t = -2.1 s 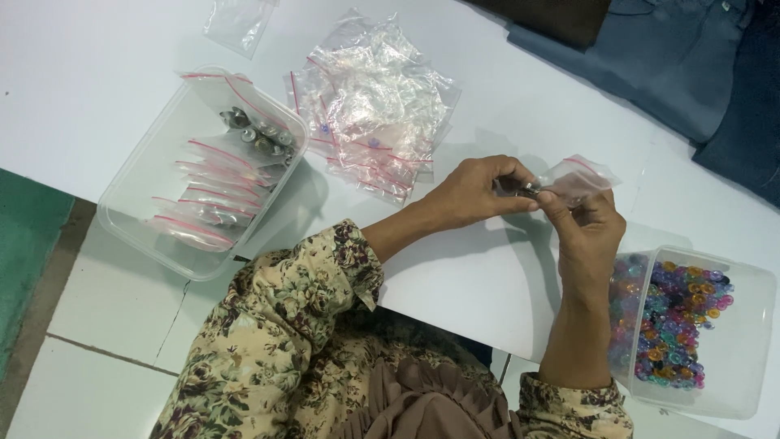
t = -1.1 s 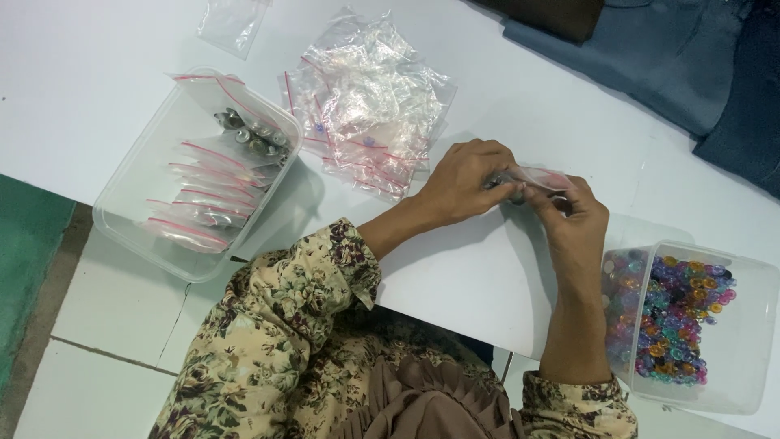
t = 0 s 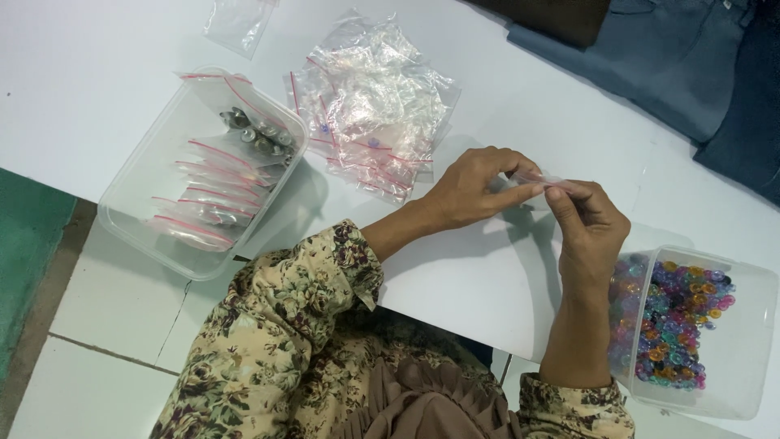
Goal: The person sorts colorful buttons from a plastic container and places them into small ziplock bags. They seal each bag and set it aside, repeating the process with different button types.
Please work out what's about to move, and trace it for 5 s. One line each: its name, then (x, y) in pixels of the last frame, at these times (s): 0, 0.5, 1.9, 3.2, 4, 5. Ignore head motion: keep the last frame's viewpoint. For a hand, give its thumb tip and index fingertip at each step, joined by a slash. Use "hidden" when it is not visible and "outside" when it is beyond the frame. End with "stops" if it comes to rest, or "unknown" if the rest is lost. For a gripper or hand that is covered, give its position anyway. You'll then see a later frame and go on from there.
left hand: (540, 190)/(539, 181) (533, 189)/(534, 188) (276, 221)/(251, 187) (638, 387)/(634, 365) (620, 323)/(626, 300) (624, 279)/(643, 289)
right hand: (546, 187)/(552, 184) (551, 191)/(552, 190) (184, 98)/(180, 93) (662, 413)/(663, 387) (712, 346)/(700, 303) (694, 345)/(678, 304)

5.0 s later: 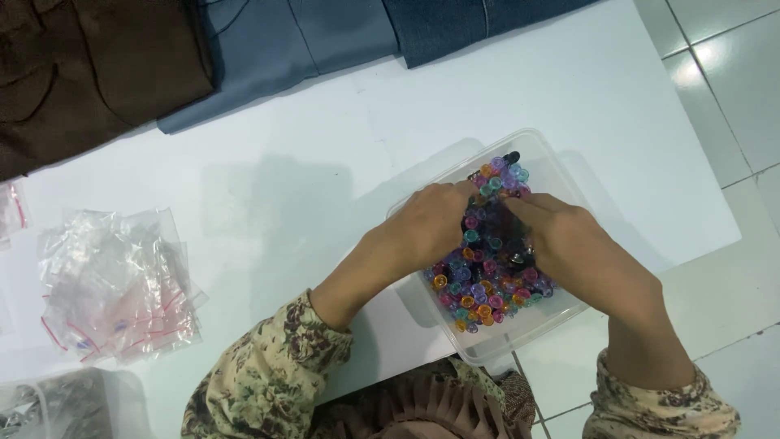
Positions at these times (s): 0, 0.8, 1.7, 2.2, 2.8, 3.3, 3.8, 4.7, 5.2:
silver metal button: hidden hidden hidden hidden (317, 249) (295, 241) stops
silver metal button: hidden hidden hidden hidden (341, 242) (326, 237) (311, 232) stops
dark metal button: hidden hidden hidden hidden hidden hidden hidden (398, 263) (298, 260)
silver metal button: hidden hidden hidden hidden hidden hidden hidden (459, 245) (347, 256)
left hand: (433, 221)/(471, 205) (425, 263)/(482, 241) (426, 237)/(431, 244) (419, 261)/(417, 256) (304, 256)/(302, 255) (376, 242)/(381, 234) (446, 217)/(445, 222) (384, 280)/(395, 263) (293, 273)/(291, 262)
right hand: (540, 227)/(502, 199) (540, 294)/(498, 290) (474, 210)/(464, 207) (467, 231)/(465, 227) (331, 247)/(340, 235) (439, 249)/(438, 234) (465, 261)/(481, 247) (440, 271)/(437, 257) (325, 279)/(325, 274)

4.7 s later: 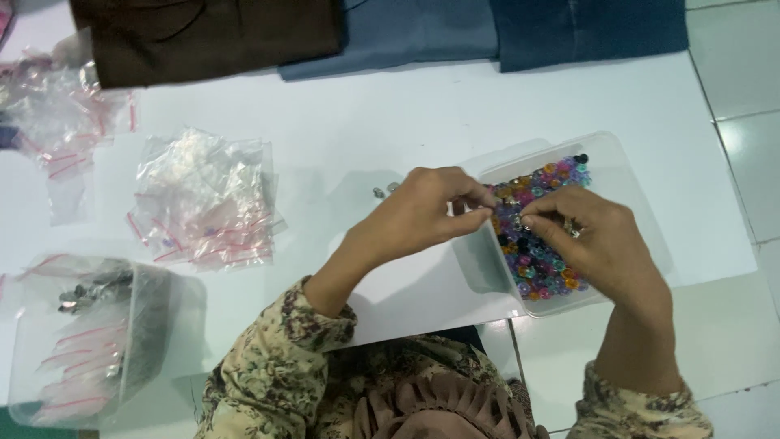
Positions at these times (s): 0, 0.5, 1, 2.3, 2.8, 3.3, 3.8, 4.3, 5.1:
dark metal button: (494, 209) (379, 208) hidden (383, 206) (383, 206) (383, 206) (383, 206) (384, 209) (374, 214)
silver metal button: (524, 221) (407, 221) hidden (384, 225) stops
left hand: (487, 215)/(495, 206) (377, 215)/(374, 207) (447, 206)/(453, 197) (511, 195)/(509, 199) (510, 191)/(505, 190) (379, 222)/(376, 223) (366, 215)/(365, 214) (365, 213)/(367, 210) (521, 209)/(521, 218)
right hand: (527, 223)/(523, 213) (409, 223)/(408, 219) (501, 234)/(499, 219) (554, 224)/(546, 204) (536, 212)/(536, 196) (405, 251)/(401, 244) (393, 217)/(392, 208) (383, 212)/(386, 202) (568, 232)/(552, 215)

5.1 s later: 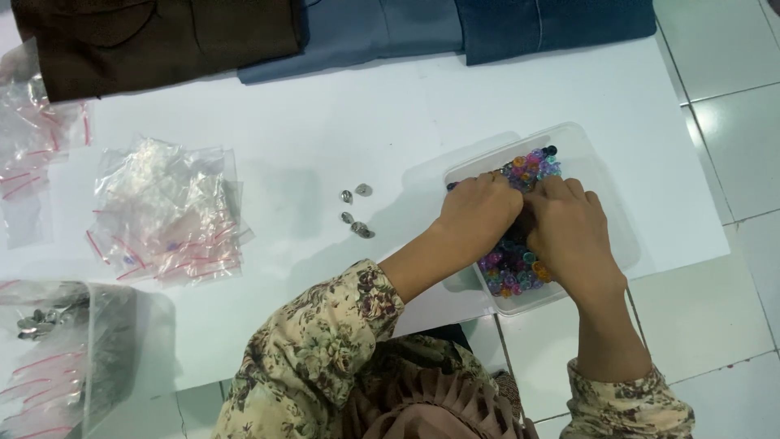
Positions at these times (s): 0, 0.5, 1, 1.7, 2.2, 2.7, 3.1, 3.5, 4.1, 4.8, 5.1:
left hand: (497, 203)/(496, 212) (489, 201)/(486, 205) (508, 203)/(501, 200) (511, 233)/(512, 233) (491, 256)/(500, 274) (470, 222)/(492, 233) (470, 187)/(478, 194) (489, 189)/(490, 202) (524, 188)/(548, 185) (479, 221)/(490, 204) (510, 197)/(497, 198)
right hand: (545, 224)/(529, 207) (534, 205)/(541, 199) (552, 182)/(558, 182) (553, 185)/(560, 180) (550, 186)/(556, 180) (548, 187)/(554, 182) (549, 188)/(555, 183) (552, 187)/(556, 182) (549, 192)/(555, 189) (548, 188)/(552, 185) (541, 188)/(550, 183)

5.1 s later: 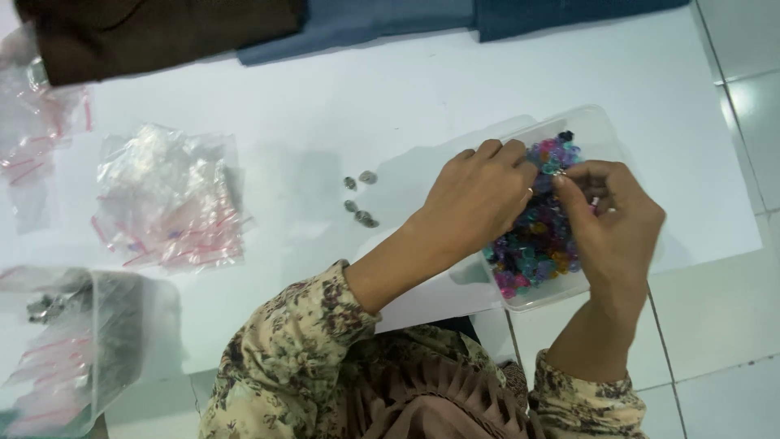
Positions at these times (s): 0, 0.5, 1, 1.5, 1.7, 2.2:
silver metal button: (559, 174) (399, 242) (368, 211) stops
silver metal button: (530, 193) (356, 222) (349, 211) (333, 217) stops
left hand: (525, 187)/(512, 188) (342, 231)/(339, 225) (343, 219)/(340, 205) (450, 219)/(459, 206) (504, 217)/(528, 218) (507, 191)/(506, 203)
right hand: (560, 178)/(570, 172) (389, 250)/(395, 247) (374, 213)/(377, 202) (503, 273)/(505, 259) (614, 233)/(604, 218) (595, 248)/(575, 230)

